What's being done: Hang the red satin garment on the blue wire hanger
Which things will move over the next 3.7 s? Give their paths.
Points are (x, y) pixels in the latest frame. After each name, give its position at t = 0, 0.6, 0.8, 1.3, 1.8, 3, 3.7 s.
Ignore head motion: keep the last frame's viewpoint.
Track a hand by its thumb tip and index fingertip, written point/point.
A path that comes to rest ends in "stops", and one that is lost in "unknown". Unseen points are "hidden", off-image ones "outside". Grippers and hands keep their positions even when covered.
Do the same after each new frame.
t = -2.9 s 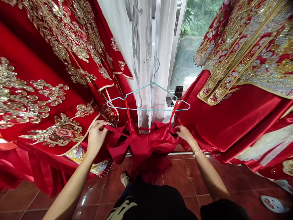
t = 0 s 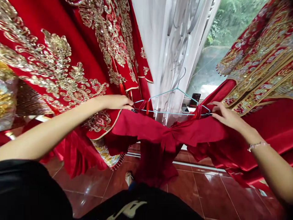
red satin dress: (164, 139) (162, 137) (163, 139) (168, 140) (174, 141) (172, 139) (169, 137)
light blue wire hanger: (175, 101) (179, 105) (177, 111) (179, 101) (186, 100) (185, 101) (177, 99)
left hand: (134, 111)/(127, 112) (148, 98)/(141, 95) (155, 103)/(148, 98) (166, 93)/(160, 93) (176, 89)/(174, 93) (172, 88)/(171, 93) (165, 89)/(163, 94)
right hand: (209, 114)/(206, 107) (201, 110)/(200, 112) (200, 111)/(202, 115) (203, 109)/(207, 113) (212, 111)/(217, 113) (209, 109)/(214, 114) (204, 108)/(208, 111)

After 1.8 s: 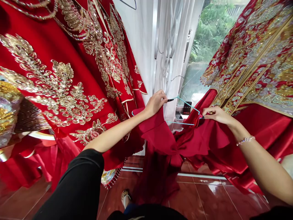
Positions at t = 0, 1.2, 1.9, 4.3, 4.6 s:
red satin dress: (168, 149) (167, 146) (163, 145) stops
light blue wire hanger: (175, 110) (174, 111) (168, 109) (166, 113) (166, 113)
left hand: (166, 100)/(165, 104) (163, 99)/(162, 104) (157, 101)/(156, 104) (146, 151)/(159, 144) (137, 136)/(141, 122)
right hand: (199, 118)/(205, 120) (196, 117)/(202, 120) (192, 116)/(196, 119) unknown

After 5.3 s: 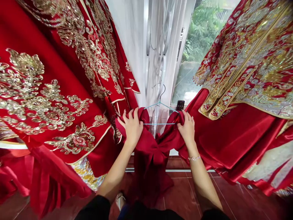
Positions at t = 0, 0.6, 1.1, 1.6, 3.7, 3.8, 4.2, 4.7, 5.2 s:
red satin dress: (155, 150) (153, 154) (152, 159) (153, 155) (153, 156) (152, 156) (155, 153) (153, 175) (162, 180)
light blue wire hanger: (159, 113) (159, 115) (159, 114) (159, 114) (158, 116) (157, 116) (159, 117) (153, 119) (153, 119)
left hand: (139, 121)/(138, 109) (136, 121)/(136, 109) (133, 120)/(133, 110) (133, 120)/(134, 107) (115, 119)/(122, 115) unknown
right hand: (180, 124)/(182, 111) (179, 126)/(183, 115) (178, 128)/(184, 116) (182, 127)/(183, 117) (188, 127)/(187, 124) (188, 125)/(187, 123) (192, 121)/(195, 121) (188, 155)/(192, 155) (195, 164)/(200, 167)

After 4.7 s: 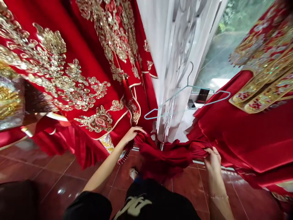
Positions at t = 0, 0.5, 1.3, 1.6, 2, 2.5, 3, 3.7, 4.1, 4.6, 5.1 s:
red satin dress: (166, 158) (175, 165) (163, 160) (165, 160) (165, 160) (164, 162) (163, 168) (162, 172) (169, 152) (166, 143) (166, 148)
left hand: (136, 134)/(146, 131) (141, 144)/(143, 145) (178, 159)/(179, 153) (179, 158)/(177, 158) (176, 149)/(173, 151) (174, 150)/(171, 155) (172, 158)/(168, 162) (171, 158)/(168, 160) (125, 134)/(129, 126) (120, 99)/(129, 99) (123, 99)/(130, 99)
right hand: (206, 146)/(211, 148) (215, 157)/(222, 161) (192, 152)/(196, 152) (189, 152)/(193, 151) (189, 153)/(193, 154) unknown

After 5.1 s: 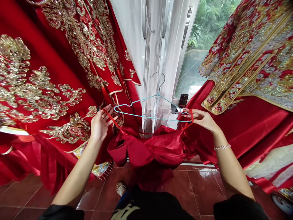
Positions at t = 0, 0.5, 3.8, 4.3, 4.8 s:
light blue wire hanger: (157, 107) (163, 106) (156, 106) stops
left hand: (102, 107)/(110, 107) (117, 102)/(124, 106) (125, 153)/(125, 153) (117, 141)/(124, 135) (105, 125)/(105, 121)
right hand: (188, 119)/(184, 110) (189, 113)/(189, 117) (177, 133)/(172, 133) (176, 144)/(172, 139) (186, 140)/(184, 135)

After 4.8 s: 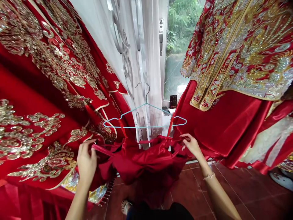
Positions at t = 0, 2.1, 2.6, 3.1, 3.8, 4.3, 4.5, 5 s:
red satin dress: (144, 165) (149, 154) (147, 155) (146, 150) (151, 153) (153, 156) (153, 157) (150, 155)
left hand: (95, 146)/(95, 141) (118, 140)/(120, 133) unknown
right hand: (182, 141)/(180, 137) (183, 122)/(182, 110) (187, 124)/(178, 108) (182, 114)/(171, 112) (180, 109)/(167, 103) (180, 107)/(171, 95) (180, 106)/(172, 95) (174, 103)/(164, 94)

